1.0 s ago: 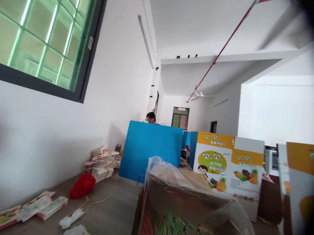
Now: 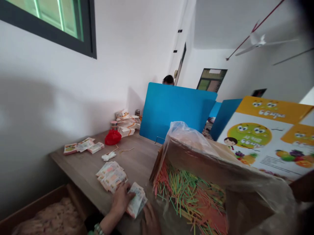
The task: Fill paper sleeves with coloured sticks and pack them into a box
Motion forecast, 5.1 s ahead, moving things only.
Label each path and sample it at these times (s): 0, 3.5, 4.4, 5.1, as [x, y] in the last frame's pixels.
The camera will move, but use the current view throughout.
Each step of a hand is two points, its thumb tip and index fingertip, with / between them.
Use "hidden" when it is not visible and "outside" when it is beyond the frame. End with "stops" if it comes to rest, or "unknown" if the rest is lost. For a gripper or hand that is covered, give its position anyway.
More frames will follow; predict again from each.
small printed sleeve: [136, 198] [184, 221] [167, 209] [162, 211]
left hand: [131, 193]/[131, 191] [176, 220]/[186, 216] [172, 212]/[170, 209] [166, 211]/[158, 217]
right hand: [145, 219]/[140, 206] [174, 211]/[172, 207] [177, 218]/[174, 219] [181, 214]/[179, 216]

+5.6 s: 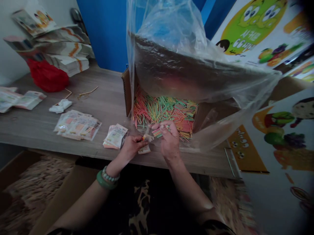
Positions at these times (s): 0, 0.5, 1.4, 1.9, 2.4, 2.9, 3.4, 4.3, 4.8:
small printed sleeve: [145, 144] [146, 145] [146, 139] [117, 144] [89, 127] [90, 130] [92, 132] stops
bunch of coloured sticks: [158, 133] [150, 136] hidden hidden hidden hidden hidden hidden hidden
small printed sleeve: [115, 136] [115, 136] [115, 136] [115, 136] [115, 136] [112, 137] [134, 142] [152, 157] [149, 156]
left hand: [149, 143]/[144, 147] [150, 144]/[148, 145] [147, 134]/[151, 133] [117, 137]/[118, 141] [93, 126]/[92, 119] [103, 133]/[103, 126] [107, 129]/[104, 123] [156, 157]/[153, 158] [153, 157]/[151, 157]
right hand: [162, 125]/[161, 127] [155, 129]/[154, 130] [150, 135]/[150, 136] [125, 146]/[125, 149] [122, 135]/[125, 126] [125, 133]/[120, 134] [141, 135]/[141, 140] [185, 137]/[183, 133] [183, 138]/[181, 135]

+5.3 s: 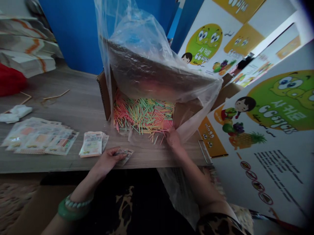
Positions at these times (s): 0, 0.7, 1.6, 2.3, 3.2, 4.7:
small printed sleeve: [124, 156] [122, 154] [135, 159] [132, 161] [130, 162] [135, 167]
left hand: [129, 154]/[127, 156] [127, 153]/[125, 154] [135, 157]/[137, 157] [134, 157]/[135, 158] [134, 158]/[136, 158] [135, 165]/[136, 164]
right hand: [169, 133]/[168, 131] [144, 135]/[144, 135] [152, 146]/[144, 146] [154, 136]/[151, 138] [155, 135]/[157, 137] [135, 147]/[137, 150]

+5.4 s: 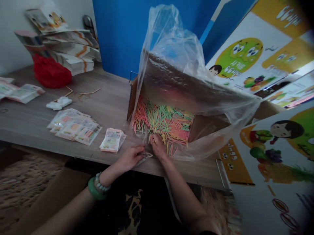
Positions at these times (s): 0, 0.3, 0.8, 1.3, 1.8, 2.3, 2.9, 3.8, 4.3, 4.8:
small printed sleeve: [145, 157] [150, 148] [143, 146] [141, 147] [140, 150] [144, 151] [141, 145] [87, 127] [89, 132] [89, 132]
small printed sleeve: [111, 140] [111, 140] [111, 140] [111, 140] [111, 140] [111, 140] [111, 140] [111, 140] [116, 137] [120, 151]
left hand: [145, 155]/[144, 159] [152, 149]/[151, 152] [148, 144]/[147, 143] [146, 146]/[142, 148] [144, 148]/[140, 151] [148, 149]/[146, 150] [144, 141]/[146, 141] [90, 126]/[84, 117] [105, 137]/[108, 136] [126, 145]/[125, 143]
right hand: [150, 138]/[150, 141] [151, 139]/[151, 143] [155, 138]/[152, 139] [155, 139]/[152, 142] [161, 131]/[159, 134] [153, 135]/[152, 138] [148, 141]/[148, 143] [119, 139]/[120, 137] [125, 138]/[121, 137] [130, 144]/[127, 148]

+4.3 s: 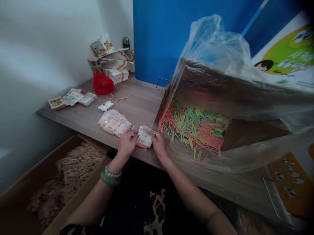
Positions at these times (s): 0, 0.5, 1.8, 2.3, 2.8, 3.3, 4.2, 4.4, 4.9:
small printed sleeve: [146, 136] [150, 148] [166, 148] [164, 149] [187, 165] [185, 167] [176, 150] [177, 147] [171, 146]
bunch of coloured sticks: hidden hidden hidden hidden hidden [206, 155] [190, 141] [186, 142] [184, 143]
left hand: [138, 135]/[140, 134] [157, 143]/[155, 142] [172, 147]/[170, 147] [169, 147]/[167, 149] [182, 162]/[184, 165] [181, 165]/[187, 167] [176, 152]/[173, 155] [176, 150]/[174, 153] [175, 146]/[169, 149]
right hand: [153, 137]/[150, 136] [159, 143]/[156, 146] [179, 141]/[178, 137] [179, 143]/[176, 141] [198, 151]/[199, 152] [203, 149]/[205, 153] [187, 140]/[186, 140] [184, 141]/[184, 138] [185, 140]/[181, 137]

